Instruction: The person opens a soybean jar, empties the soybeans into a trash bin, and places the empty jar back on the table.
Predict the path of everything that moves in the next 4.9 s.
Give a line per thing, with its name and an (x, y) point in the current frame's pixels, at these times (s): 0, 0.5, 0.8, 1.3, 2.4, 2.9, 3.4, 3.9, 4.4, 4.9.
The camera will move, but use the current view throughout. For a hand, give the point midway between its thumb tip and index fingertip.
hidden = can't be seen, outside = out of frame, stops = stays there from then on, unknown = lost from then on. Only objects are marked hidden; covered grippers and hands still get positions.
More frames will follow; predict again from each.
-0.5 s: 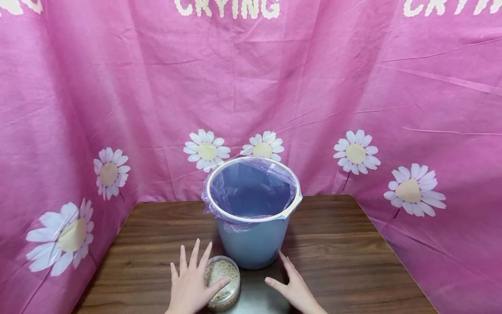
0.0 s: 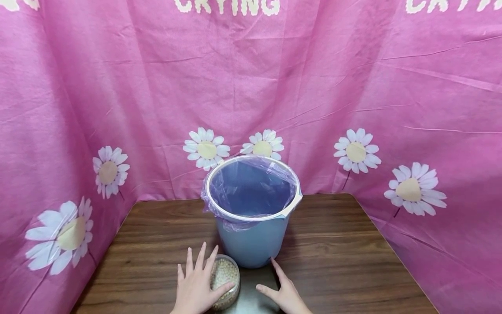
clear plastic jar: (222, 288) (222, 288) (222, 288) (222, 288) (224, 286) (227, 288) (231, 288) (239, 283) (242, 284) (245, 290)
round clear plastic lid: (220, 277) (220, 277) (220, 277) (220, 277) (220, 276) (223, 279) (229, 279) (237, 275) (240, 276) (242, 284)
left hand: (230, 266) (232, 268) (232, 269) (233, 272) (232, 277) (231, 281) (237, 283) (246, 279) (250, 278) (258, 289)
right hand: (270, 275) (261, 281) (256, 287) (246, 288) (232, 287) (233, 289) (238, 288) (249, 281) (249, 285) (254, 286)

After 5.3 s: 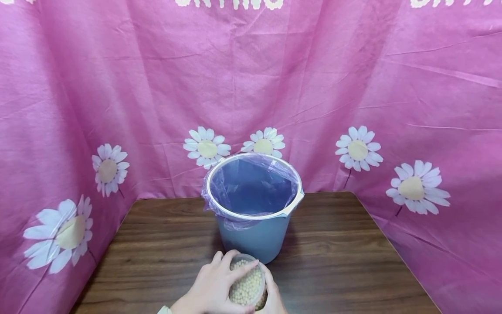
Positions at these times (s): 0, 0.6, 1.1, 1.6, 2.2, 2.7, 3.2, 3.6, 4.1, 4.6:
clear plastic jar: (249, 289) (249, 290) (250, 282) (251, 289) (248, 287) (249, 282) (252, 281) (253, 276) (258, 275) (259, 274)
round clear plastic lid: (246, 280) (245, 280) (246, 271) (247, 282) (244, 276) (246, 266) (242, 261) (232, 256) (214, 256) (210, 259)
left hand: (261, 289) (262, 285) (262, 274) (262, 291) (259, 286) (260, 266) (256, 256) (241, 247) (211, 240) (201, 249)
right hand: (255, 285) (256, 287) (253, 283) (258, 284) (254, 283) (250, 280) (256, 282) (261, 281) (267, 279) (269, 279)

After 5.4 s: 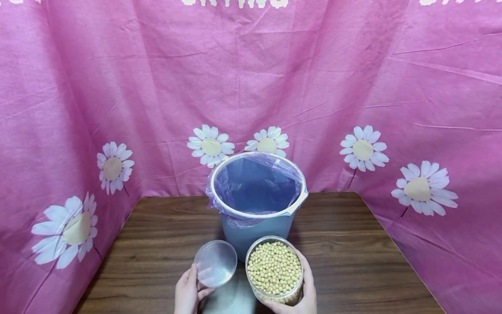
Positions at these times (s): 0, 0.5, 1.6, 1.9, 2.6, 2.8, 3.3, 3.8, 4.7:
clear plastic jar: (275, 271) (287, 264) (312, 214) (321, 194) (326, 175) (324, 173) (320, 172) stops
round clear plastic lid: (215, 263) (217, 272) (221, 283) stops
left hand: (202, 268) (200, 276) (204, 283) (205, 286) (206, 289) (207, 289) (205, 270) (209, 205) (226, 179)
right hand: (284, 277) (299, 271) (327, 219) (336, 196) (337, 170) (334, 169) (328, 168) stops

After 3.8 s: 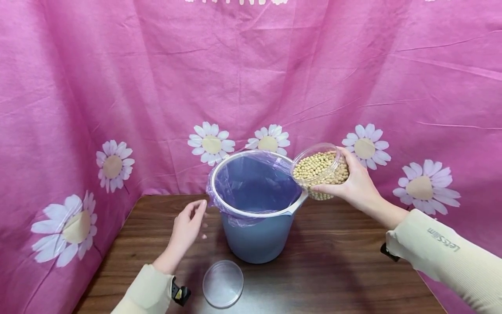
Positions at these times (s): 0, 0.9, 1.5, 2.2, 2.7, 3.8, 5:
clear plastic jar: (321, 171) (318, 169) (316, 168) (315, 168) (313, 168) (311, 168) (309, 167)
left hand: (209, 203) (227, 177) stops
right hand: (328, 168) (327, 165) (324, 164) (323, 165) (321, 166) (318, 166) (315, 166)

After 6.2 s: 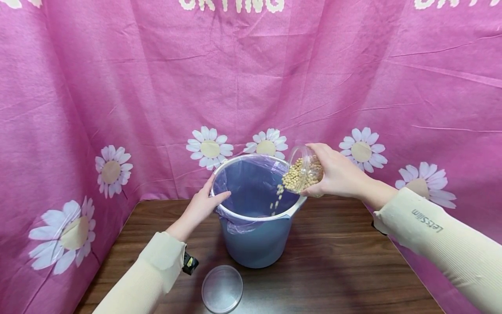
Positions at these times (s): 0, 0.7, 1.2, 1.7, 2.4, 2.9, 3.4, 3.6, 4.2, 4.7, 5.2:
clear plastic jar: (304, 170) (303, 170) (302, 170) (300, 171) (299, 171) (298, 171) (296, 172) (296, 172) (295, 172) (294, 170) (293, 168)
right hand: (309, 169) (308, 169) (306, 170) (304, 170) (303, 171) (302, 172) (300, 172) stops

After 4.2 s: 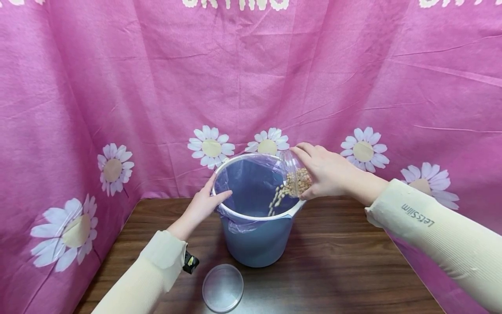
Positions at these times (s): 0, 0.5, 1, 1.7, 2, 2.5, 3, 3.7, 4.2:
clear plastic jar: (297, 172) (296, 170) (295, 167) (294, 166) (294, 165) (292, 164) (289, 163) (288, 160) (288, 155)
right hand: (302, 172) (301, 170) (299, 170) (300, 168) (298, 166) (296, 165) (294, 164) (295, 163) (294, 156)

